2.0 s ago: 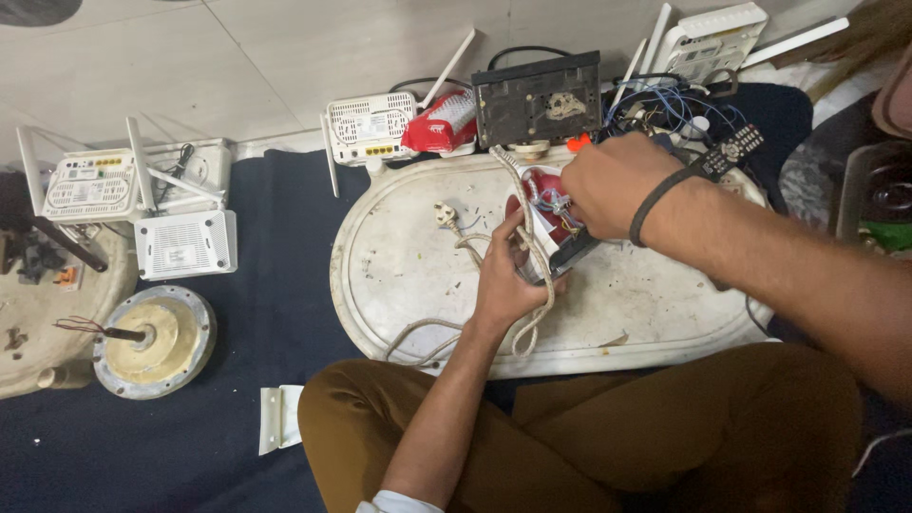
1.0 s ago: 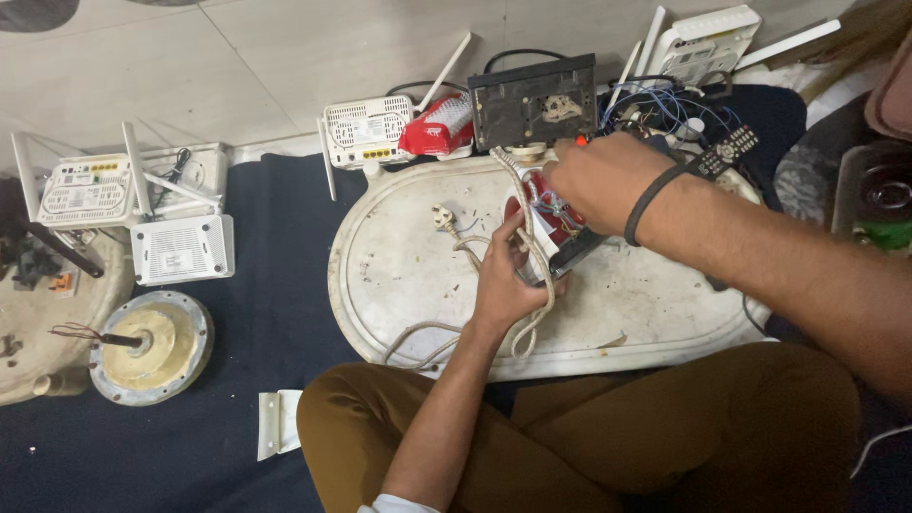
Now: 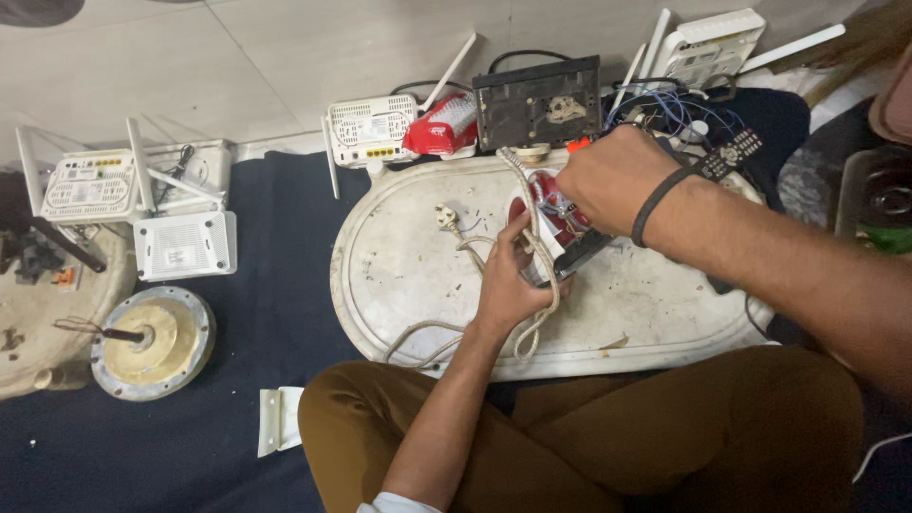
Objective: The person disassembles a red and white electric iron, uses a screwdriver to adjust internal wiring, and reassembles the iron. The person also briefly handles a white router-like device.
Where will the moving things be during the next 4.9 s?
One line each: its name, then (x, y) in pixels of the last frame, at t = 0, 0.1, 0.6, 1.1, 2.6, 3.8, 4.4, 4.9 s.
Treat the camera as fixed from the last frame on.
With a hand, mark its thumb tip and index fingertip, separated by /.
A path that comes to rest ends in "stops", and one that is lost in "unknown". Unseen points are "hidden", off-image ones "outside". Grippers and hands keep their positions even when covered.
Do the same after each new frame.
right hand: (586, 201)/(592, 194) (585, 202)/(590, 196) (593, 203)/(593, 193) (590, 203)/(598, 201) (593, 211)/(600, 211) (599, 211)/(609, 208) (595, 202)/(602, 199) (578, 213)/(595, 201)

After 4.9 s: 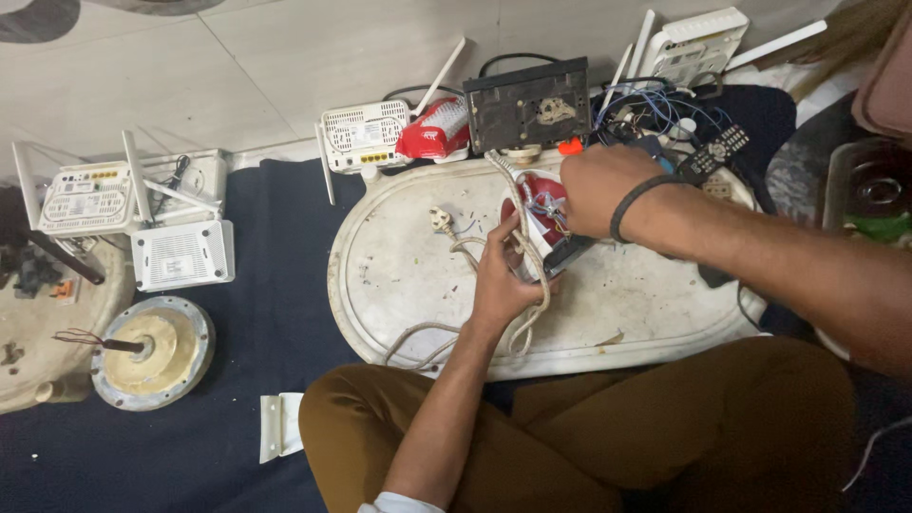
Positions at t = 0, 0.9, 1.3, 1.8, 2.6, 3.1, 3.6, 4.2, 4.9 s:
red and white electric iron: (544, 228) (553, 231) (562, 235) (553, 226) (551, 229) (546, 230) (559, 237) (545, 229) (545, 232)
left hand: (561, 279)/(517, 216) (565, 291)/(523, 221) (568, 292)/(535, 221) (564, 280)/(520, 213) (562, 283)/(521, 217) (562, 290)/(524, 216) (564, 291)/(530, 219) (559, 287)/(521, 216) (560, 287)/(521, 215)
right hand: (570, 214)/(587, 202) (572, 212)/(593, 199) (596, 195)/(590, 189) (595, 211)/(597, 205) (599, 212)/(599, 201) (584, 218)/(591, 206) (584, 214)/(589, 202) (585, 222)/(596, 218) (579, 217)/(585, 211)

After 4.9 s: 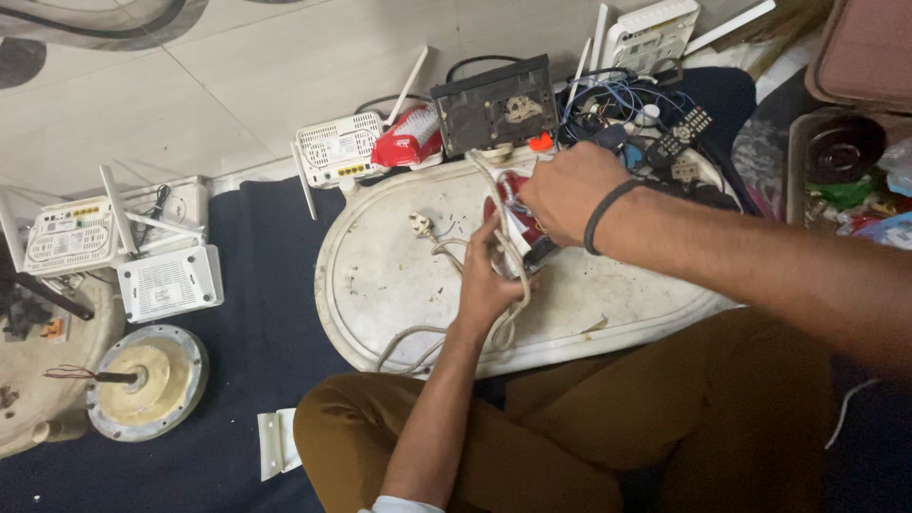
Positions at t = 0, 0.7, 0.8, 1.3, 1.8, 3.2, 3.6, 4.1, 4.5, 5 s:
green-handled screwdriver: hidden (560, 168) (566, 179) (571, 228) (563, 253) (576, 256) (605, 247) (562, 259) (604, 260) (568, 270)
left hand: (542, 281)/(497, 214) (537, 299)/(503, 228) (539, 300)/(515, 235) (521, 304)/(519, 239) (496, 283)/(513, 234) (505, 280)/(517, 249) (450, 274)/(443, 232) (456, 274)/(432, 254) (431, 278)/(413, 254) (467, 272)/(448, 257)
right hand: (551, 211)/(557, 205) (552, 198)/(570, 159) (542, 213)/(558, 172) (555, 245)/(552, 227) (549, 264)/(546, 232) (565, 257)/(564, 249) (586, 256)/(591, 244) (567, 266)/(560, 269) (606, 240)/(589, 244) (568, 262)/(568, 274)

